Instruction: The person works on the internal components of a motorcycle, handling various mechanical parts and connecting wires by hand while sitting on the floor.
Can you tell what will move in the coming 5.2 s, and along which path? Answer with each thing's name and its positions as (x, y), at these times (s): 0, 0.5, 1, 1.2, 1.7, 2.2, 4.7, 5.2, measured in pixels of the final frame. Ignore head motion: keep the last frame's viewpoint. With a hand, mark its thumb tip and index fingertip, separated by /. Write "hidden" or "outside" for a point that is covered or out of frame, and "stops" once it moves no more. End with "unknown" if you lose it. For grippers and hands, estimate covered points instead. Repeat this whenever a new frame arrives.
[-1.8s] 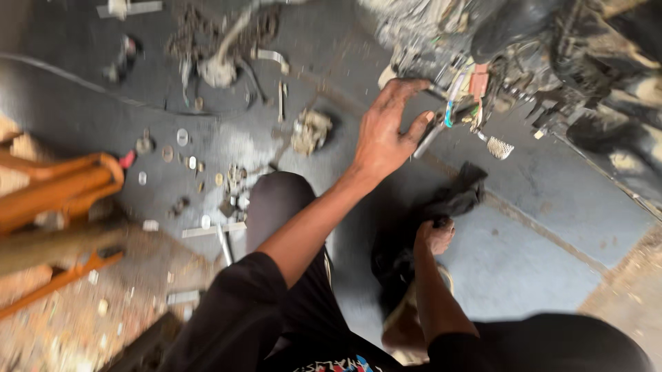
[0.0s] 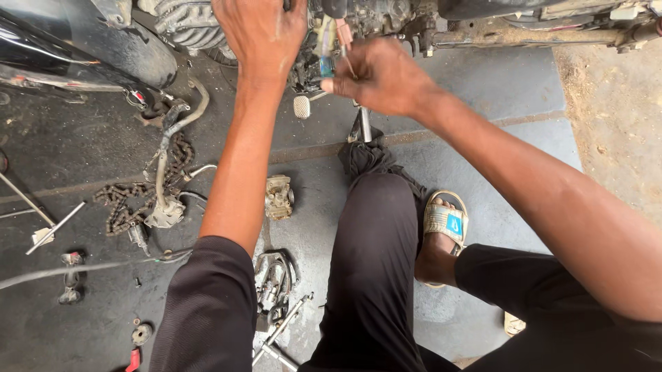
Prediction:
wiring harness with pink connectors: (335, 36) (370, 21) (372, 8) (378, 1) outside outside outside outside
right hand: (331, 91)/(361, 91) (401, 67)/(405, 49) (393, 32)/outside (364, 17)/outside outside outside (332, 38)/(324, 12) (329, 37)/(320, 14)

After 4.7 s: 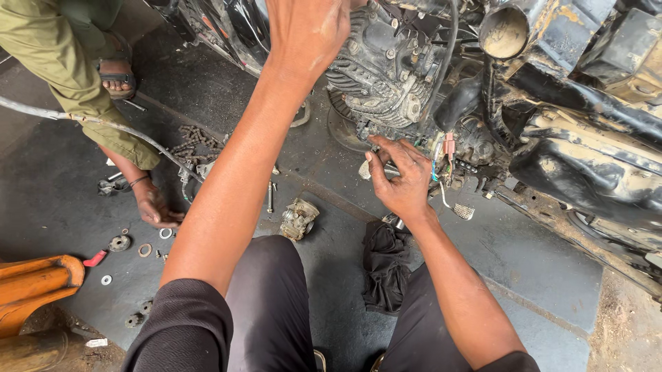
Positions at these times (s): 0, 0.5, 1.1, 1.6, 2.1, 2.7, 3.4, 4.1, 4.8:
right hand: (369, 154)/(373, 137) (369, 152)/(370, 136) (359, 163)/(361, 152) (328, 187)/(324, 171) (323, 185)/(321, 172) (313, 236)/(306, 212) (326, 240)/(322, 218) (313, 222)/(308, 204) (323, 208)/(321, 189)

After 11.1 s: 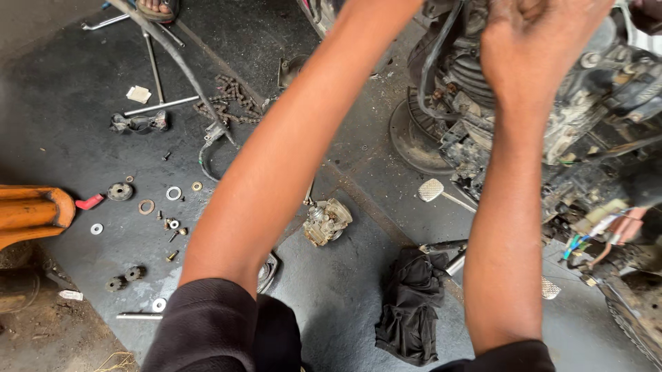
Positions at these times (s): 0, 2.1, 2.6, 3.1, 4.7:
grey metal valve with hose: hidden (460, 10) (439, 6) outside outside
right hand: (506, 8)/outside (465, 17)/outside (438, 5)/outside (423, 18)/outside outside

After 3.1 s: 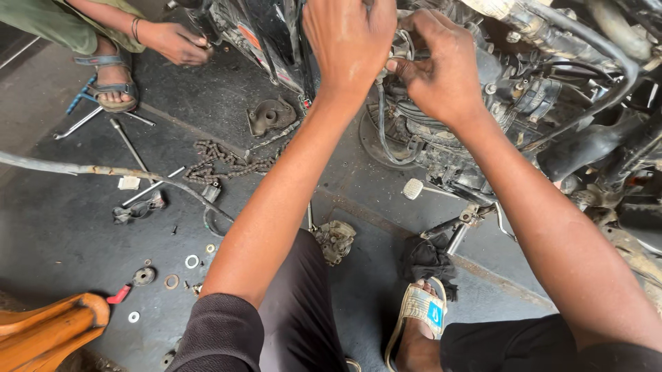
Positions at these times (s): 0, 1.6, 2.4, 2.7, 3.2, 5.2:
grey metal valve with hose: (398, 43) (414, 23) (390, 29) (388, 31) (386, 19) (352, 27)
short metal bolt: hidden hidden hidden (344, 45) (366, 43) (359, 66)
right hand: (391, 63)/(399, 25) (405, 36)/outside (393, 41)/(404, 12) (393, 40)/(410, 14) (399, 31)/(420, 3) outside/(342, 9)

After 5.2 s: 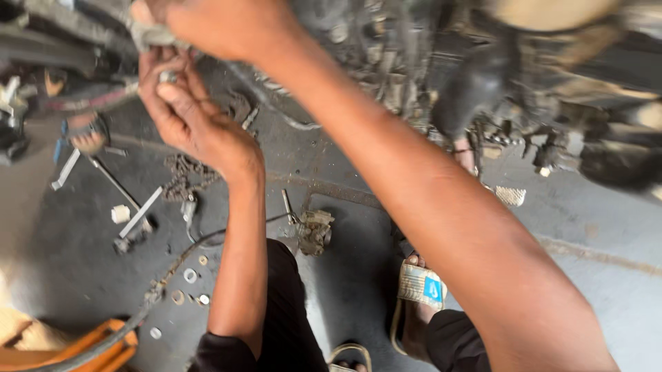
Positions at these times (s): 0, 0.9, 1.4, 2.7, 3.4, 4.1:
grey metal valve with hose: (157, 33) (171, 3) (219, 36) outside outside (232, 13)
short metal bolt: (168, 77) (145, 58) hidden (188, 28) hidden hidden
left hand: (166, 85)/(183, 65) (140, 67)/(166, 46) (142, 73)/(153, 48) (184, 37)/(203, 16) (200, 39)/(220, 23) (244, 67)/(256, 56)
right hand: (147, 4)/(164, 10) (206, 13)/outside (238, 35)/(252, 25) (201, 15)/outside outside (222, 8)/outside

